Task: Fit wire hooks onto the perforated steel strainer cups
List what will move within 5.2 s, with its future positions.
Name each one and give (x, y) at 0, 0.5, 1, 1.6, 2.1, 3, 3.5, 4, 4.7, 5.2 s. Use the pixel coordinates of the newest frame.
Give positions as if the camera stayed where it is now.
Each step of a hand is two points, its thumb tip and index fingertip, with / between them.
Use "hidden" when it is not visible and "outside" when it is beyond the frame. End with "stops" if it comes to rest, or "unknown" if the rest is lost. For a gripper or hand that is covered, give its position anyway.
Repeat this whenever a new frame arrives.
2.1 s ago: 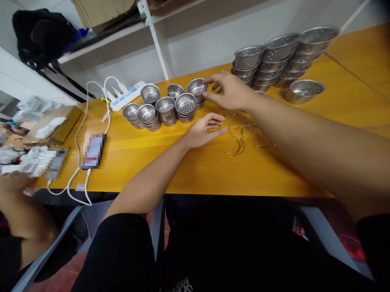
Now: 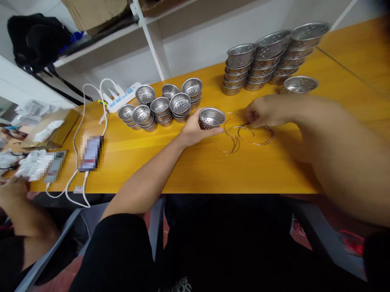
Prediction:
thin curved wire hook: (245, 126) (247, 103) (247, 98) (227, 99) (221, 106) (215, 121) stops
right hand: (251, 124)/(254, 124) (254, 104)/(249, 104) (250, 100)/(246, 99) (222, 99)/(219, 102) (219, 109)/(215, 110) (211, 121)/(219, 117) (207, 122)/(219, 116) stops

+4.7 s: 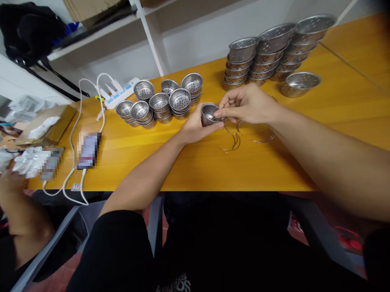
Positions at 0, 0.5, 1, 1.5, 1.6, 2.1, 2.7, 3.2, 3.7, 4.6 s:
perforated steel strainer cup: (210, 114) (212, 113) (211, 113) (208, 111) (208, 111) (208, 109) (207, 103) (202, 105) stops
perforated steel strainer cup: (300, 84) (300, 84) (300, 84) (300, 84) (300, 84) (300, 84) (300, 84) (300, 84) (300, 84) (248, 98)
left hand: (224, 126)/(214, 107) (223, 126)/(214, 106) (224, 125)/(215, 106) (219, 123)/(210, 101) (219, 122)/(210, 101) (222, 124)/(210, 101) (226, 135)/(222, 134) (227, 136)/(223, 135) (227, 136)/(222, 136) (223, 136)/(223, 109)
right hand: (208, 119)/(219, 113) (208, 119)/(220, 113) (209, 121)/(220, 114) (218, 113)/(217, 114) (220, 115)/(213, 116) (218, 115)/(215, 112) (210, 112)/(209, 111) (227, 97)/(224, 95) unknown

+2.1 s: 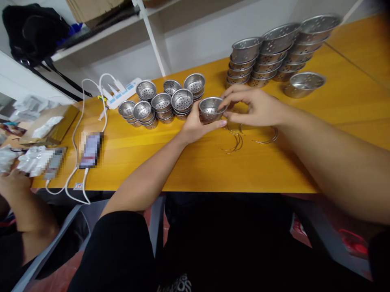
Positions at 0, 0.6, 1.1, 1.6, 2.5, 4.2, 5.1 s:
perforated steel strainer cup: (211, 109) (210, 104) (206, 104) stops
perforated steel strainer cup: (304, 84) (304, 84) (304, 84) (304, 84) (251, 99) (219, 113) (221, 113)
thin curved wire hook: hidden hidden hidden hidden hidden (246, 119) (237, 123)
left hand: (224, 124)/(212, 101) (228, 135)/(224, 134) (229, 137)/(225, 135) (229, 136)/(224, 136) (225, 137)/(225, 110) (221, 124)/(215, 106) (223, 126)/(217, 107)
right hand: (220, 115)/(217, 112) (212, 113)/(211, 111) (229, 97)/(226, 95) unknown

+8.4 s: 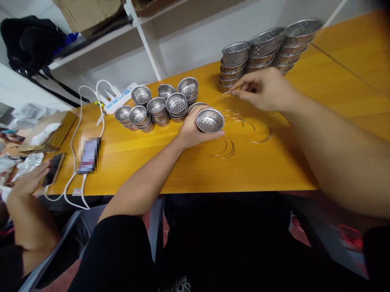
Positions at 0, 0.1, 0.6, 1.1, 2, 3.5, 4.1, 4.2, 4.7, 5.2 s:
perforated steel strainer cup: (210, 122) (208, 121) (209, 119) (206, 116) (206, 117) (205, 114) (203, 113) (203, 113) (203, 114) (218, 80)
thin curved wire hook: (232, 92) (230, 90) (226, 90) (221, 99) (214, 116) (208, 118) (205, 117) (205, 118) (205, 118) (220, 82)
left hand: (221, 135)/(211, 111) (220, 134)/(210, 110) (222, 130)/(211, 106) (222, 128)/(206, 106) (219, 129)/(209, 107) (216, 124)/(205, 103) (217, 121)/(204, 101) (218, 119)/(204, 100) (218, 121)/(207, 101) (220, 125)/(212, 113)
right hand: (230, 95)/(228, 94) (228, 96)/(229, 94) (216, 94)/(231, 93) (205, 106)/(220, 107) (213, 121)/(218, 112) (211, 110)/(212, 106) (214, 119)/(207, 116) (212, 118)/(208, 113) (212, 123)/(204, 120) (223, 94)/(222, 93)

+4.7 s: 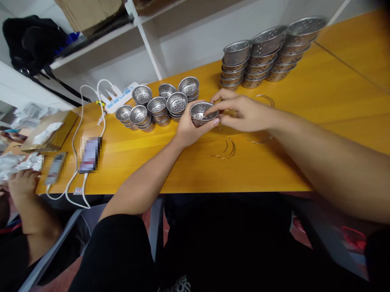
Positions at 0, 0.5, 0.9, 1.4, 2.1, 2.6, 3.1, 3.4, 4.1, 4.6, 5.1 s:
perforated steel strainer cup: (204, 114) (219, 79) (204, 96) (199, 106) (199, 102) (196, 98) stops
perforated steel strainer cup: (237, 52) (237, 52) (237, 52) (237, 52) (237, 52) (237, 52) (237, 52) (235, 53) (241, 37) (213, 102) (216, 102)
perforated steel strainer cup: (235, 67) (235, 67) (235, 67) (235, 67) (235, 67) (235, 67) (235, 67) (235, 67) (236, 53) (212, 114) (214, 116)
perforated steel strainer cup: (233, 75) (233, 75) (233, 75) (233, 75) (233, 75) (233, 75) (233, 75) (233, 75) (232, 63) (209, 123) (210, 125)
thin curved wire hook: (206, 118) (221, 81) hidden hidden hidden hidden hidden hidden hidden hidden hidden
left hand: (219, 120)/(208, 100) (221, 125)/(213, 113) (229, 144)/(217, 144) (228, 143)/(219, 142) (219, 129)/(216, 126) (216, 124)/(211, 118) (218, 126)/(215, 122) (217, 125)/(215, 122) (217, 126)/(215, 121) (223, 126)/(213, 105) (223, 129)/(214, 109)
right hand: (213, 123)/(205, 120) (224, 93)/(223, 92) (206, 109)/(207, 104) (201, 116)/(201, 108) (232, 88)/(231, 71) (233, 89)/(231, 72) (245, 73)/(246, 42) (237, 76)/(231, 58) (237, 67)/(236, 65) (218, 124)/(225, 115) (224, 125)/(230, 115)

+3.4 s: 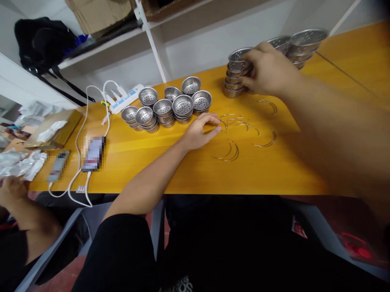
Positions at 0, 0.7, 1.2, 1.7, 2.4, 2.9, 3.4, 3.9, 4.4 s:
perforated steel strainer cup: (241, 59) (247, 44) (221, 105) (229, 105) (286, 84) (304, 93) stops
perforated steel strainer cup: (236, 73) (242, 60) (218, 117) (219, 119) (218, 113) (219, 113) (243, 99) (248, 99) (248, 97)
perforated steel strainer cup: (233, 80) (238, 68) (215, 125) (214, 127) (213, 125) (213, 124) (213, 122) (212, 120) (222, 130)
left hand: (220, 128)/(219, 125) (221, 129)/(219, 124) (227, 128)/(217, 108) (227, 131)/(218, 112) (223, 123)/(216, 111) (223, 125)/(214, 112) (223, 135)/(212, 105) (223, 133)/(212, 109) (230, 150)/(226, 123)
right hand: (240, 81)/(236, 63) (241, 72)/(240, 70) (223, 126)/(230, 118) (229, 127)/(234, 118) (277, 98)/(282, 98) (265, 93)/(270, 93) (233, 110)/(236, 95) (242, 99)/(244, 89) (236, 121)/(233, 124)

